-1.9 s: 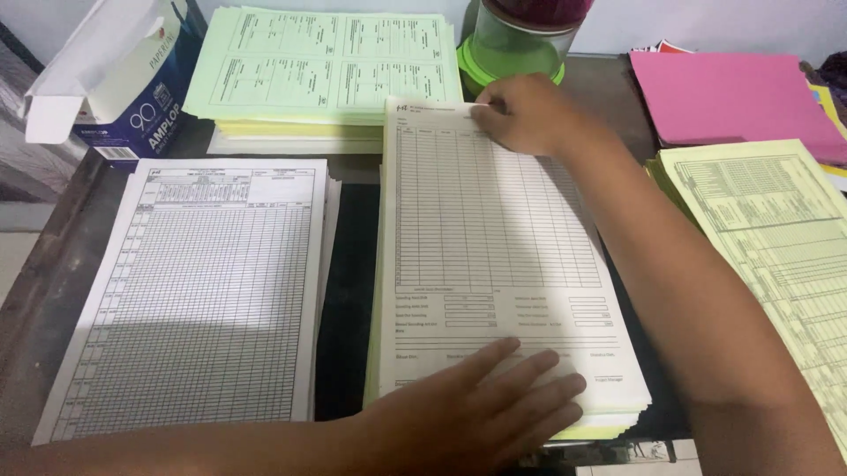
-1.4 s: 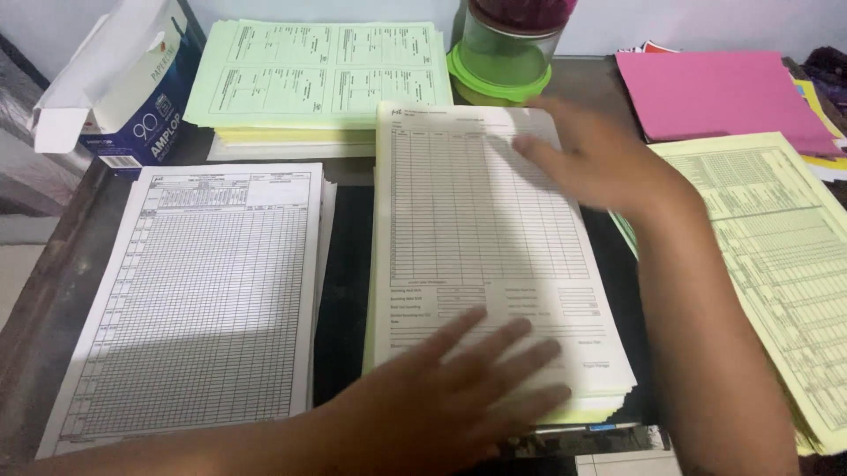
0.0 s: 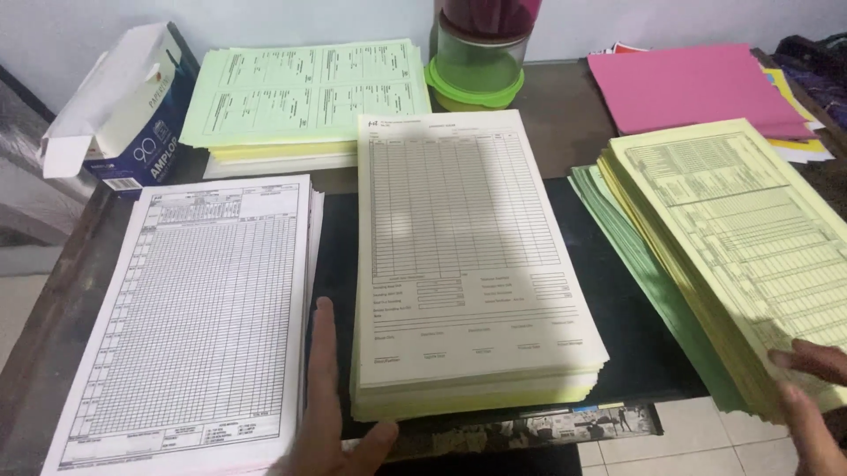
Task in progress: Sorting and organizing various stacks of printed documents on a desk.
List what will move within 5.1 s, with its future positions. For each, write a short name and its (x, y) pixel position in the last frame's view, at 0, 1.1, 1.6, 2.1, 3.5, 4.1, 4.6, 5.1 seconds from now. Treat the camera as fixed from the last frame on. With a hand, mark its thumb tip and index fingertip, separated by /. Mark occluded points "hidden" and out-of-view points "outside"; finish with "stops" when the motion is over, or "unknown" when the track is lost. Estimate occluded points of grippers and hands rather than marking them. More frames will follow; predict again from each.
yellow form sheet with dense table: (754, 245) (731, 241) (737, 234) (744, 225) (473, 226) (464, 228) stops
left hand: (393, 416)/(319, 312) (392, 357)/(362, 291) (378, 349)/(369, 291) (398, 356)/(389, 304) (394, 370)/(369, 296) (388, 362)/(368, 293) (386, 365)/(367, 295) (414, 372)/(362, 296)

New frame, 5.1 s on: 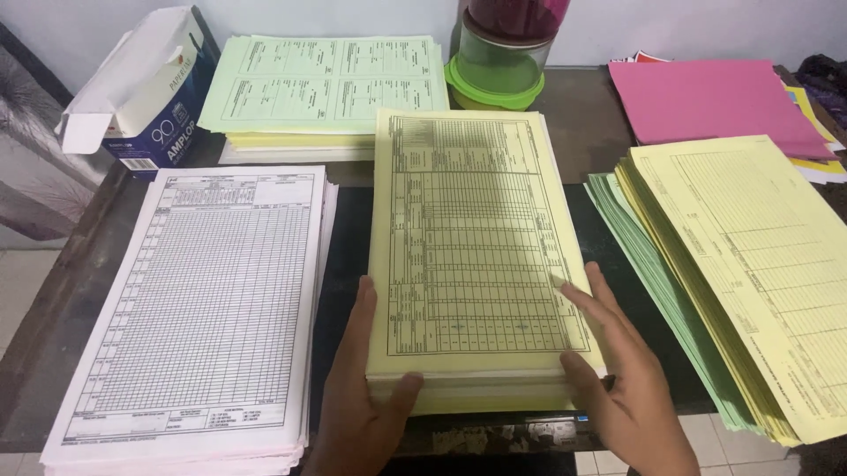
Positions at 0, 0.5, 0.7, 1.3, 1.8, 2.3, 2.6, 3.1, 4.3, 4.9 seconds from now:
right hand: (560, 349)/(558, 282) (557, 348)/(552, 293) (560, 351)/(553, 304) stops

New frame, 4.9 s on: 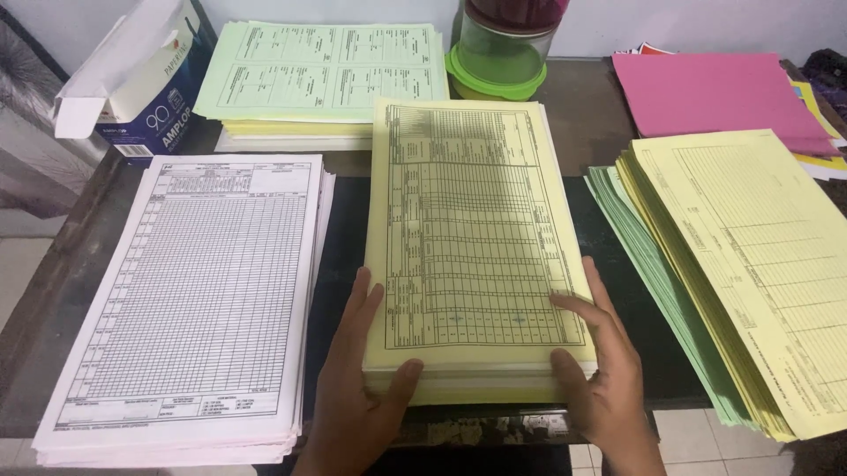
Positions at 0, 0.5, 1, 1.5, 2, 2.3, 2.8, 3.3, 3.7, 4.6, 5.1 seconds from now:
left hand: (415, 360)/(379, 287) (416, 360)/(379, 288) (416, 360)/(380, 288) (416, 361)/(380, 289) (416, 361)/(382, 288) (416, 363)/(381, 289) (420, 368)/(367, 286) (418, 364)/(379, 289) (418, 364)/(379, 289) (289, 426)/(242, 361) (239, 422)/(245, 374)
right hand: (555, 346)/(553, 299) (558, 347)/(553, 301) (559, 348)/(555, 301) (559, 349)/(553, 301) (558, 348)/(553, 303) (558, 349)/(554, 301) (558, 349)/(555, 302) (550, 355)/(556, 299) (550, 355)/(556, 301) (570, 357)/(567, 298) (571, 358)/(565, 299)

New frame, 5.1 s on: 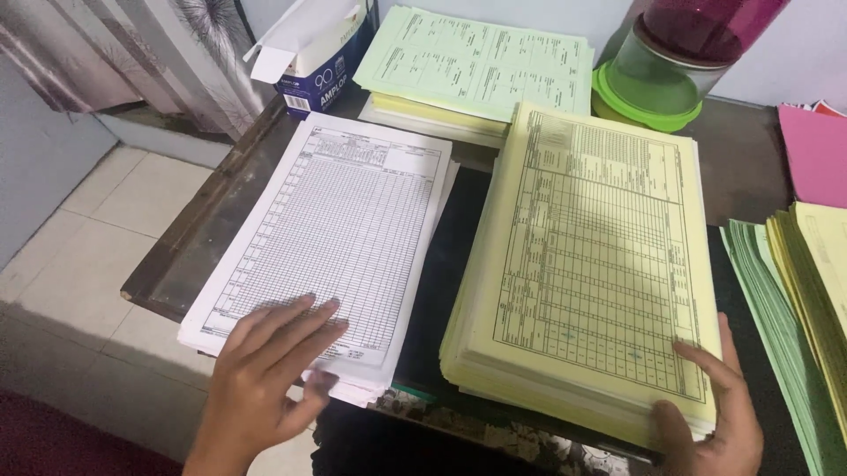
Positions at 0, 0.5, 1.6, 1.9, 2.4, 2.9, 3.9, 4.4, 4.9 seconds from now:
white form sheet with fine grid: (332, 238) (334, 233) (371, 223) (526, 217) (579, 241) (594, 243) (604, 249) stops
left hand: (325, 366)/(343, 325) (302, 341)/(314, 322) (282, 294)/(290, 268) (465, 339)/(484, 323) (624, 395)/(633, 379) (656, 416)/(647, 391) (522, 370)/(500, 293) (536, 391)/(509, 292) (535, 378)/(486, 266)
right hand: (664, 414)/(675, 352) (665, 409)/(676, 353) (650, 401)/(668, 351) (647, 403)/(666, 353) (666, 445)/(710, 337) (688, 413)/(685, 348) (695, 410)/(700, 341) (718, 415)/(706, 350) (718, 396)/(694, 340)

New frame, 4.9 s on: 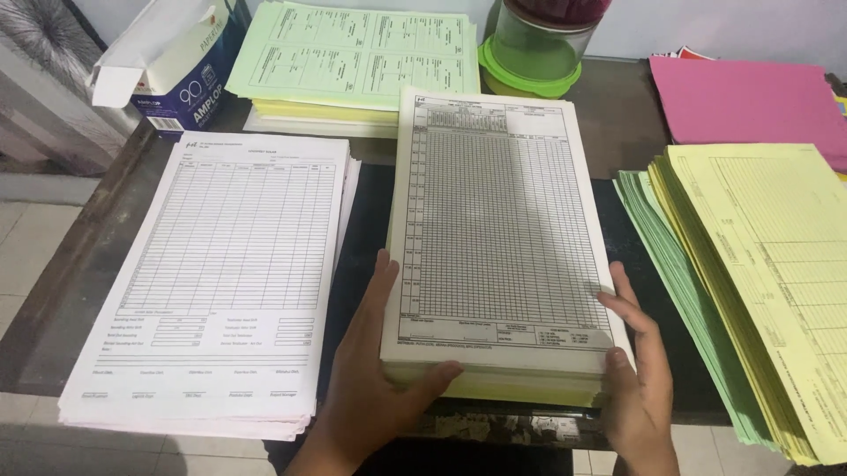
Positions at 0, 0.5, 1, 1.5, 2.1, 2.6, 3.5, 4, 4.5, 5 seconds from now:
yellow form sheet with wide ruled columns: (781, 275) (781, 275) (781, 275) (781, 275) (781, 275) (781, 275) (802, 297) (819, 302) (765, 242) (503, 210)
left hand: (457, 366)/(390, 265) (454, 367)/(397, 268) (455, 367)/(405, 272) (458, 365)/(415, 275) (457, 366)/(414, 274) (448, 369)/(406, 278) (427, 371)/(385, 283) (428, 370)/(386, 283) (431, 374)/(394, 288) (405, 354)/(389, 282)
right hand: (617, 344)/(596, 294) (619, 340)/(590, 300) (604, 342)/(586, 304) (604, 347)/(595, 296) (598, 345)/(587, 305) (603, 362)/(601, 304) (784, 445)/(830, 392) outside/(834, 402) (837, 385)/(841, 315) (470, 339)/(424, 291)

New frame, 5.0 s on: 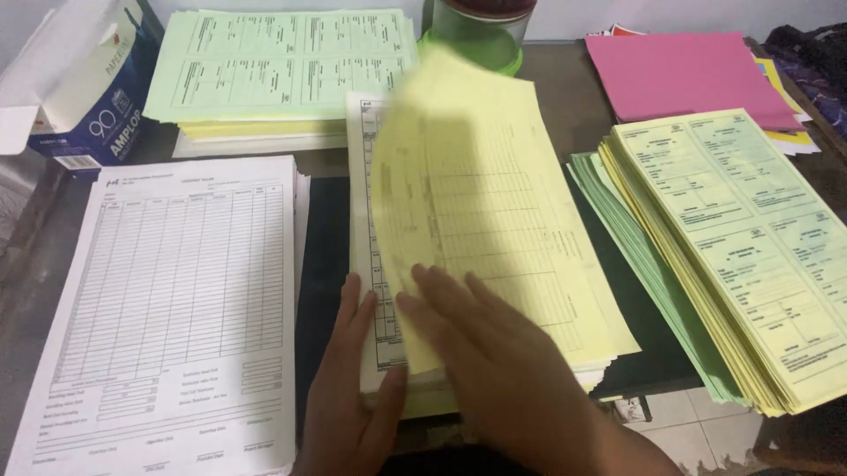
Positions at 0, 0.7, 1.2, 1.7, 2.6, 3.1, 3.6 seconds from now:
yellow form sheet with wide ruled columns: (483, 212) (461, 219) stops
left hand: (397, 367)/(370, 295) (380, 377)/(356, 292) (379, 365)/(374, 301) (378, 361)/(381, 306) (424, 378)/(371, 297) stops
right hand: (461, 342)/(409, 300) (389, 391)/(381, 306) (479, 364)/(468, 276) (566, 332)/(562, 268) (565, 336)/(563, 273) (536, 364)/(561, 274) (538, 361)/(564, 273)

